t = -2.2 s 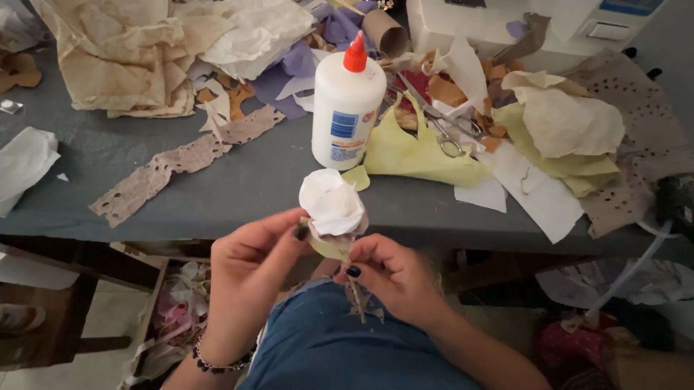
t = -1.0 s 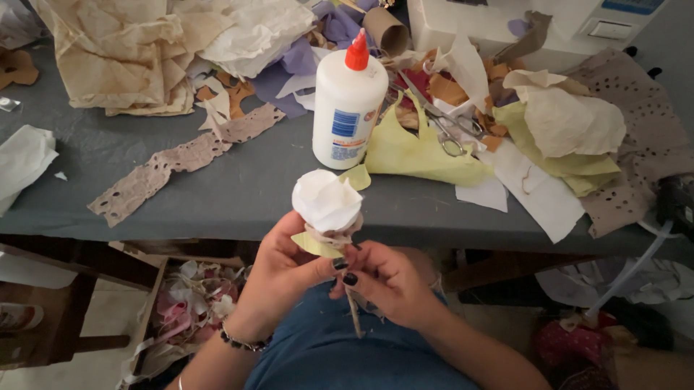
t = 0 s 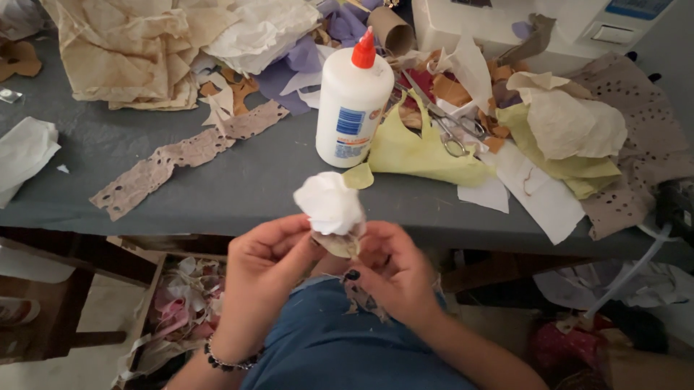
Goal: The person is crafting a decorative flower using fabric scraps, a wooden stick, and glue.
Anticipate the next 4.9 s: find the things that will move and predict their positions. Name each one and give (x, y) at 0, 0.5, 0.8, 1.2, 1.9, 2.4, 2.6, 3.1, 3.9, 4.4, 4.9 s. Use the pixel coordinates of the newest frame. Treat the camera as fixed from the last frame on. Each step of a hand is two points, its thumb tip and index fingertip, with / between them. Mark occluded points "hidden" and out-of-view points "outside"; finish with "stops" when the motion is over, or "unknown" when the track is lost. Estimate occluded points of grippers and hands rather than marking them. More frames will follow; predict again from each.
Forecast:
white fabric flower on a stick: (333, 218) (337, 217) (347, 214) (343, 214) (347, 204) (314, 228) (319, 223) (451, 214) (685, 158) outside outside
black hot glue gun: (677, 207) (677, 207) (677, 207) (677, 207) (677, 207) (677, 207) (677, 207) outside outside outside outside
left hand: (320, 240)/(320, 216) (325, 226)/(328, 213) (324, 223)/(324, 213) (323, 224)/(324, 212) (316, 238)/(325, 220) (338, 262)/(343, 252) (340, 259)/(348, 250) (468, 252)/(473, 253) (661, 195)/(653, 197) outside outside
right hand: (352, 267)/(360, 231) (359, 250)/(366, 238) (369, 244)/(377, 234) (363, 247)/(365, 233) (365, 247)/(370, 222) (354, 263)/(369, 246) (359, 265)/(374, 250) outside outside outside outside

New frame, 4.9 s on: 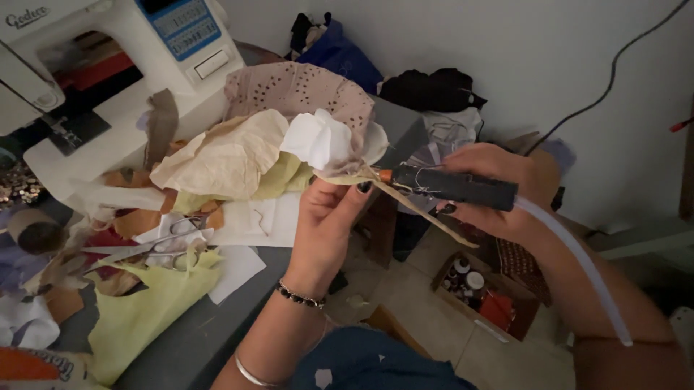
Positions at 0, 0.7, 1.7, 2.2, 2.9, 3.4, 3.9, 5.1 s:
white fabric flower on a stick: (329, 153) (326, 155) (321, 156) (321, 155) (319, 156) (318, 157) (185, 291) (164, 381)
black hot glue gun: (450, 186) (444, 190) (441, 194) (439, 196) (438, 198) (439, 200) (373, 137) (348, 134)
left hand: (366, 180)/(372, 173) (364, 184)/(369, 177) (357, 183)/(362, 174) (359, 184)/(364, 175) (357, 184)/(362, 177) (353, 187)/(359, 179) (248, 306)/(261, 293) (219, 381)/(228, 366)
right hand: (451, 201)/(441, 165) (439, 209)/(437, 174) (433, 213)/(435, 184) (436, 203)/(433, 191) (435, 217)/(434, 185) (435, 218)/(434, 185) (389, 153)/(383, 136) (210, 382)/(212, 372)

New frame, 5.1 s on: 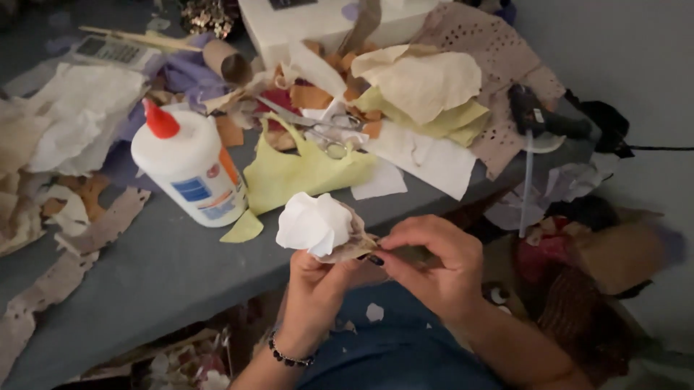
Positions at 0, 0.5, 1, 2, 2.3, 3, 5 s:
white fabric flower on a stick: (326, 231) (307, 246) (269, 238) (159, 346) (168, 342) outside (203, 208)
small green fabric leaf: (243, 227) (243, 227) (243, 227) (243, 227) (243, 227) (243, 227) (398, 240)
left hand: (359, 257)/(365, 250) (350, 265)/(351, 240) (322, 259)/(332, 247) (188, 359)/(206, 324) (183, 357)/(201, 319) (229, 354)/(230, 329) (415, 249)/(411, 218)
right hand: (378, 251)/(383, 243) (365, 261)/(369, 252) (364, 297)/(362, 286) (288, 329)/(282, 325) (292, 330)/(286, 323) (262, 329)/(254, 323) (420, 255)/(421, 248)

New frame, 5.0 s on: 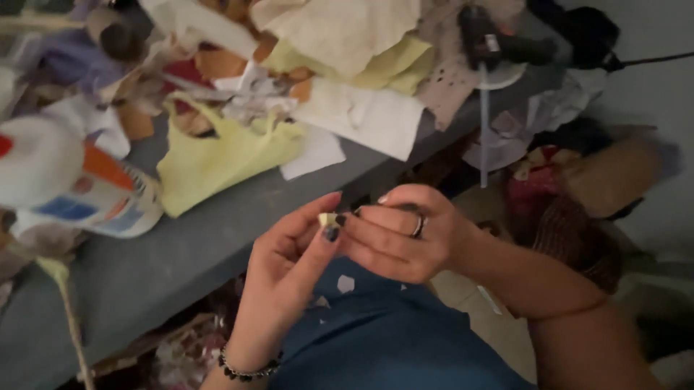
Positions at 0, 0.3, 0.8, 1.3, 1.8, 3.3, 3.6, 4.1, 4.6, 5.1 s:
black hot glue gun: (484, 41) (484, 41) (484, 41) (484, 35) (508, 24) (591, 98) (596, 99) (587, 104) (588, 105) (606, 71)
small green fabric leaf: (330, 222) (369, 215) (367, 183) hidden hidden (499, 67) (504, 72) (505, 75) (503, 73) (501, 127)
left hand: (337, 236)/(340, 196) (378, 219)/(375, 183) (374, 191)/(377, 165) (465, 83)/(474, 80) (455, 85)/(462, 80) (492, 73)/(515, 37) (496, 74)/(519, 39) (498, 73)/(521, 40) (493, 76)/(517, 44) (486, 134)/(515, 92)
right hand: (341, 243)/(343, 234) (380, 235)/(381, 228) (444, 183)/(464, 172) (515, 70)/(503, 19) (544, 48)/(525, 16) (569, 130)/(579, 105) (573, 125)/(582, 100) (574, 123)/(583, 97) (580, 121)/(588, 96) (593, 104)/(606, 78)

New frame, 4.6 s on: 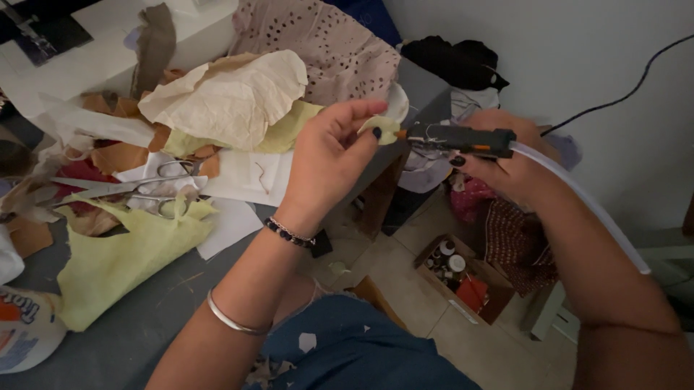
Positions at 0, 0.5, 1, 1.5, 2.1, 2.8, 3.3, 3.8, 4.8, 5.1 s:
white fabric flower on a stick: hidden hidden hidden outside outside outside outside (30, 377) (46, 360) (55, 360)
black hot glue gun: (460, 140) (469, 108) (419, 94) hidden hidden hidden hidden hidden hidden hidden
small green fabric leaf: (380, 129) (381, 181) (272, 363) outside outside outside outside outside (80, 386) outside
left hand: (368, 135)/(380, 106) (366, 192)/(378, 153) (262, 368)/(252, 353) outside outside outside outside outside outside outside
right hand: (456, 155)/(458, 132) (467, 136)/(471, 113) (443, 115)/(422, 78) (353, 231)/(346, 212) outside outside outside outside outside/(48, 368) outside

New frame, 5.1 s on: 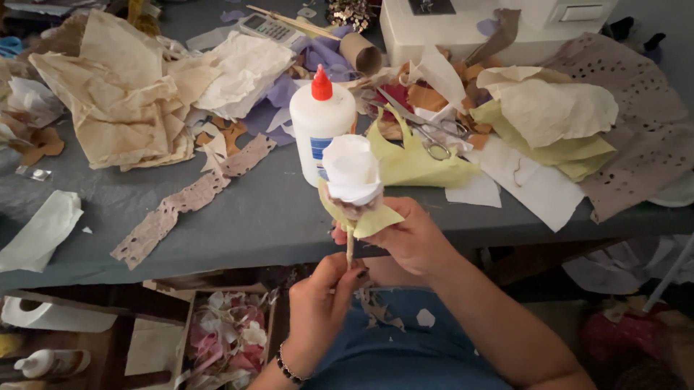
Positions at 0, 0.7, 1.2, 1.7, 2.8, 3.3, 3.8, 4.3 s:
white fabric flower on a stick: (352, 187) (355, 186) (348, 191) (335, 204) (350, 206) (361, 212) (359, 225) (370, 218)
small green fabric leaf: (376, 220) (379, 203) (375, 207) (365, 220) (374, 230) (383, 241) (354, 251) (386, 242)
left hand: (356, 272)/(357, 264) (360, 274)/(355, 269) (360, 275)/(356, 269) (346, 262)/(337, 231) (351, 268)/(343, 245) (357, 276)/(351, 253) (361, 274)/(355, 263) (362, 273)/(358, 260)
right hand: (359, 232)/(342, 226) (366, 226)/(357, 221) (367, 230)/(355, 229) (356, 244)/(353, 240) (370, 249)/(364, 238) (375, 251)/(368, 236) (373, 255)/(368, 248) (371, 261)/(366, 238)

